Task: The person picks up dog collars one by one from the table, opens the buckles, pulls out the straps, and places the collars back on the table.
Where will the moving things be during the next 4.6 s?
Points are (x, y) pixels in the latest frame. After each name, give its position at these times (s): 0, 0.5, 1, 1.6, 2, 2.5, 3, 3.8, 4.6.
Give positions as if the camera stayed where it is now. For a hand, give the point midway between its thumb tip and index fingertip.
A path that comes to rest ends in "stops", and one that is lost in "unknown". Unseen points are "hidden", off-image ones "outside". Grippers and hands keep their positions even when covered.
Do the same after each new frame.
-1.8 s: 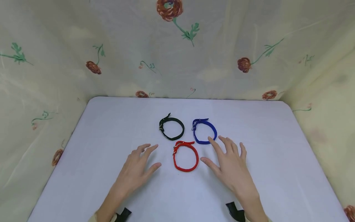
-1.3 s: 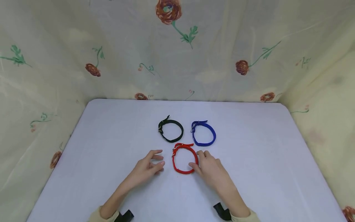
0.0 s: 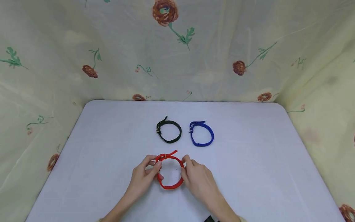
red dog collar: (170, 171) (171, 168) (173, 172) (173, 168) (174, 168) (175, 168) (174, 167) (174, 169) (177, 169)
right hand: (189, 162) (186, 156) (175, 159) (175, 157) (177, 155) (175, 159) (177, 156) (176, 158) (181, 158)

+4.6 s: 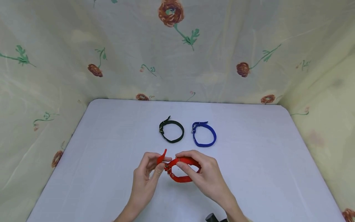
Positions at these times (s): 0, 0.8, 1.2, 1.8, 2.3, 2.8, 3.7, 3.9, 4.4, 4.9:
red dog collar: (180, 168) (169, 169) (172, 166) (173, 166) (173, 167) (176, 170) (174, 173) (174, 174) (175, 177) (174, 177)
left hand: (173, 157) (176, 160) (179, 163) stops
right hand: (183, 157) (179, 159) (176, 160) (181, 157) (180, 157) (181, 158) (179, 164) (180, 164) (180, 166) (181, 167)

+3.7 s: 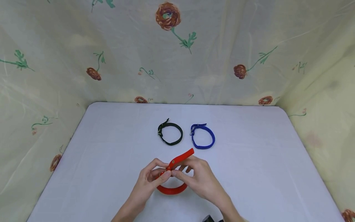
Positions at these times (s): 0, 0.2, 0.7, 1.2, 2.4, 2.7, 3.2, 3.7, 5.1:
right hand: (178, 166) (179, 166) (179, 168) (179, 169) (184, 160) (185, 158) (181, 162) (184, 158) (185, 157)

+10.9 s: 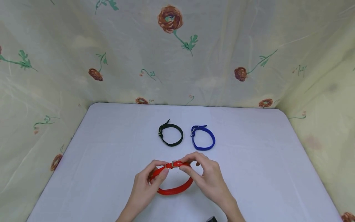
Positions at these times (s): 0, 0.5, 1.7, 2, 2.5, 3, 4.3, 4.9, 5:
red dog collar: (172, 178) (173, 177) (183, 152) (181, 157) (180, 166) stops
left hand: (177, 163) (175, 162) (131, 149) (135, 152) (143, 165) (141, 166) (164, 134) (167, 133) (167, 133)
right hand: (187, 161) (191, 157) (237, 141) (231, 148) (230, 158) (232, 157) (187, 130) (184, 132) (184, 132)

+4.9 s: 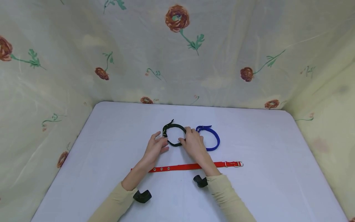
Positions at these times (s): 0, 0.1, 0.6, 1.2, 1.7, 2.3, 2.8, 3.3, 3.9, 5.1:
dark green dog collar: (175, 134) (175, 134) (174, 136) (174, 150) (173, 161) (181, 174) (182, 174) stops
left hand: (172, 133) (172, 133) (171, 135) (173, 148) (172, 156) (178, 164) (182, 166) (182, 167) (178, 162) (177, 159)
right hand: (189, 132) (189, 132) (189, 133) (190, 145) (188, 156) (185, 165) (183, 165) (183, 167) (184, 163) (185, 163)

